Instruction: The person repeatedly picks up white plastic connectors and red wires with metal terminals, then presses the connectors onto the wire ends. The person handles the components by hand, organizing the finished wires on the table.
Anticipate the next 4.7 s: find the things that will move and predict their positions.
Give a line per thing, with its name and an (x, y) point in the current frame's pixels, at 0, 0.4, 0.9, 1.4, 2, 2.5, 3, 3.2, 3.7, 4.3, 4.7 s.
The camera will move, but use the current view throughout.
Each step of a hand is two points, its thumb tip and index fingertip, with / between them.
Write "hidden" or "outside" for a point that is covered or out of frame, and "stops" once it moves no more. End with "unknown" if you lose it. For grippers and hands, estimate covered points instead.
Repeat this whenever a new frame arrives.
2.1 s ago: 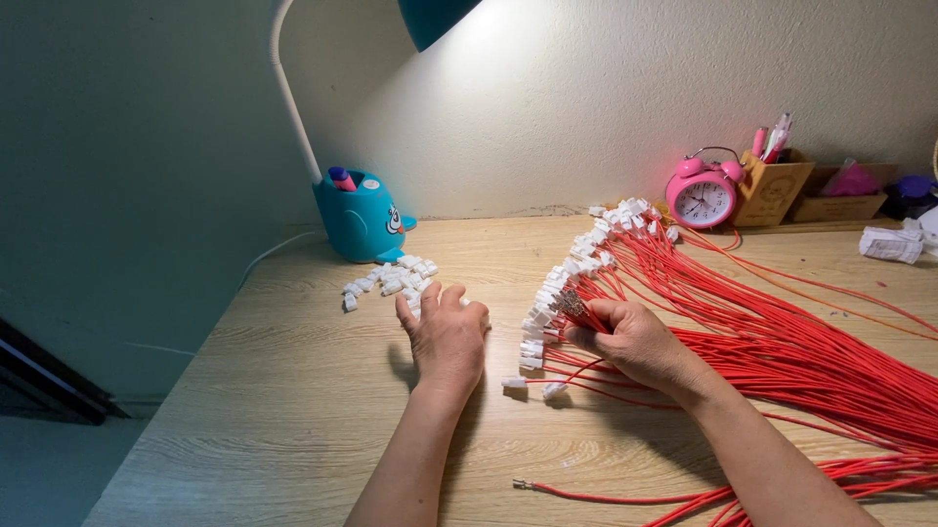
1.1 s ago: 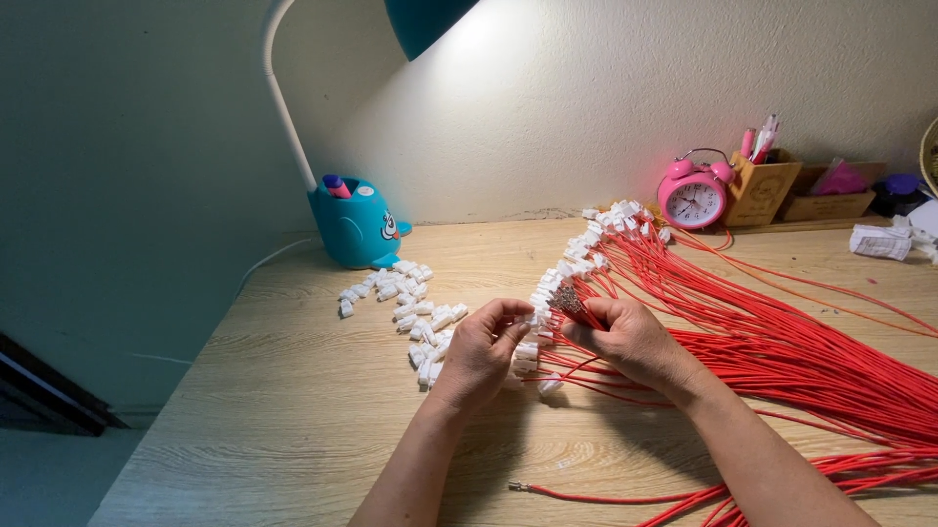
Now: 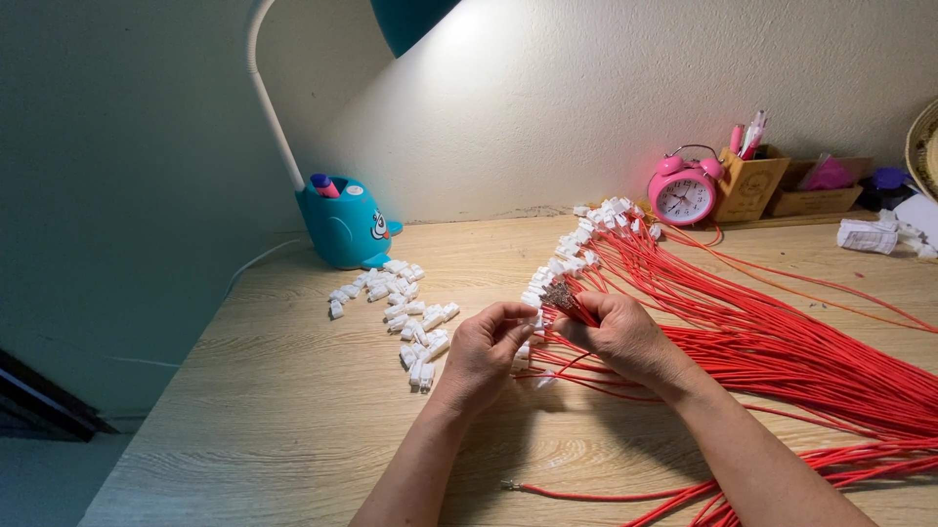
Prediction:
left hand: (530, 327)/(537, 310) (536, 328)/(543, 310) (538, 329)/(544, 313) (538, 327)/(546, 310) (541, 325)/(546, 310) (540, 333)/(533, 305) (542, 336)/(544, 316) stops

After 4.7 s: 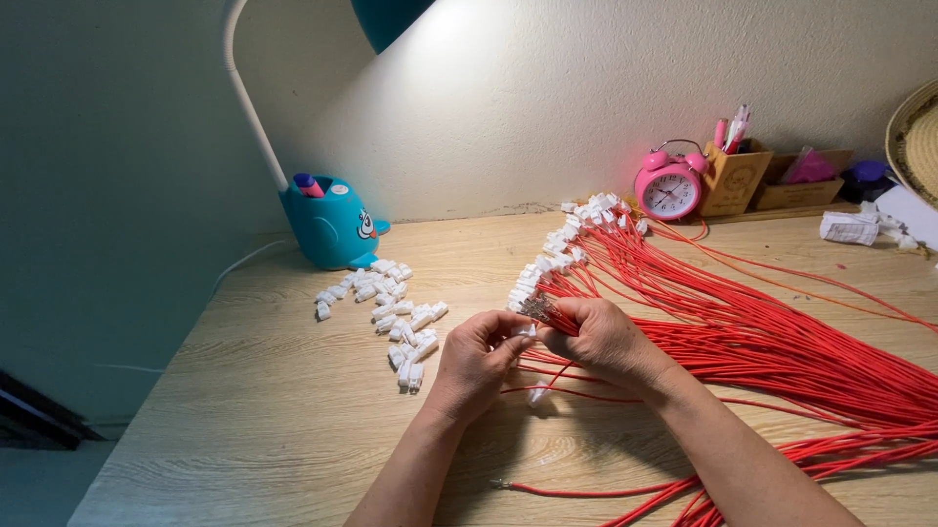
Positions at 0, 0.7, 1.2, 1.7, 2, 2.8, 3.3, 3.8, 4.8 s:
bundle of red wires with metal terminals: (550, 313) (549, 310) (553, 309) (552, 310) (560, 296) stops
white plastic connector: (528, 331) (530, 332) (526, 308) (528, 312) hidden hidden hidden hidden hidden
white plastic connector: (438, 309) (438, 309) (438, 309) (438, 309) (438, 309) (442, 308) (504, 309) (511, 313) (521, 317)
left hand: (533, 339)/(534, 320) (535, 340)/(537, 321) (530, 311)/(527, 300) (533, 313)/(530, 311) (530, 315)/(530, 310) (448, 327)/(437, 311) (508, 316)/(514, 301) (507, 319)/(511, 304) (521, 320)/(524, 307)
right hand: (543, 336)/(553, 339) (530, 333)/(539, 336) (530, 339)/(547, 347) (531, 339)/(546, 345) (541, 328)/(555, 336) (543, 325)/(560, 338) (550, 324)/(564, 335) stops

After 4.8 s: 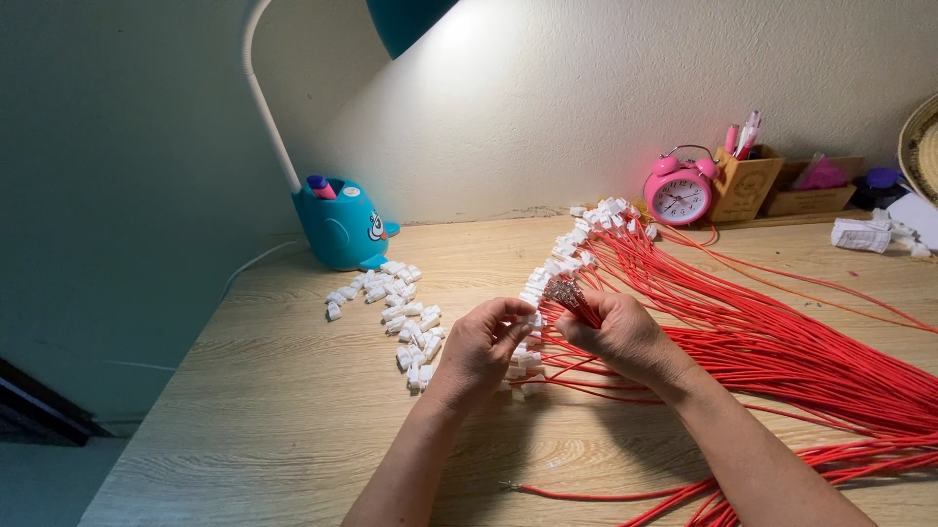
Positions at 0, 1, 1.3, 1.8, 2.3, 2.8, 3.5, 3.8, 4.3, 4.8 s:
white plastic connector: (531, 319) (536, 295) (533, 303) hidden hidden hidden hidden hidden hidden hidden
white plastic connector: hidden hidden hidden hidden hidden (443, 334) (488, 306) (521, 321) stops
left hand: (531, 323)/(534, 310) (535, 302)/(533, 289) (532, 303)/(535, 304) (525, 313)/(528, 310) (445, 329)/(445, 319) (439, 347)/(437, 336) (491, 314)/(498, 294) (532, 337)/(528, 311) (526, 325)/(524, 299) (520, 326)/(520, 303)
right hand: (561, 329)/(563, 329) (546, 329)/(555, 340) (543, 332)/(552, 341) (550, 319)/(567, 332) (550, 325)/(568, 335) (551, 327)/(563, 333) (550, 327)/(566, 336) (547, 319)/(566, 327) (543, 316)/(563, 324) (561, 324)/(561, 323)

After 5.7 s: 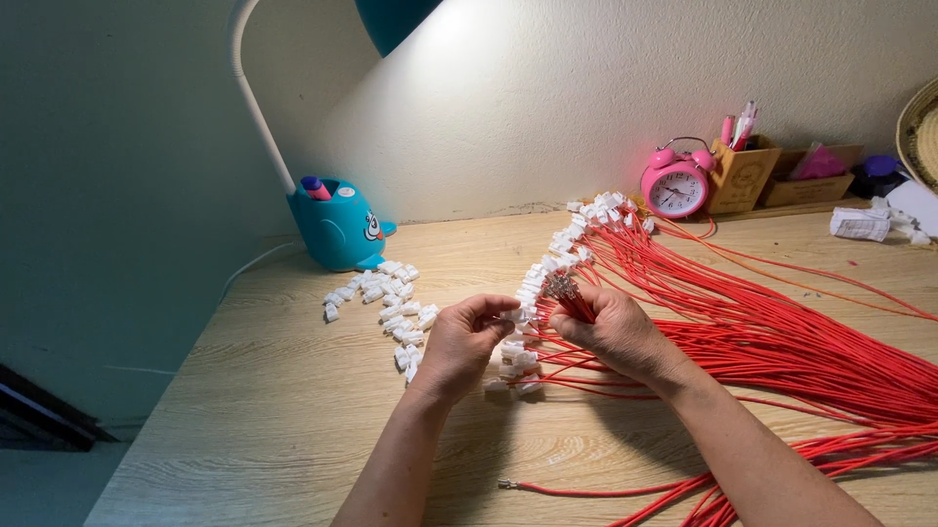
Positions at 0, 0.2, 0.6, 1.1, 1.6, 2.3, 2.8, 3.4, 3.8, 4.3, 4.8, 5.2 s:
left hand: (515, 325)/(517, 302) (516, 326)/(521, 303) (516, 322)/(519, 303) (519, 321)/(525, 306) (525, 320)/(531, 304) stops

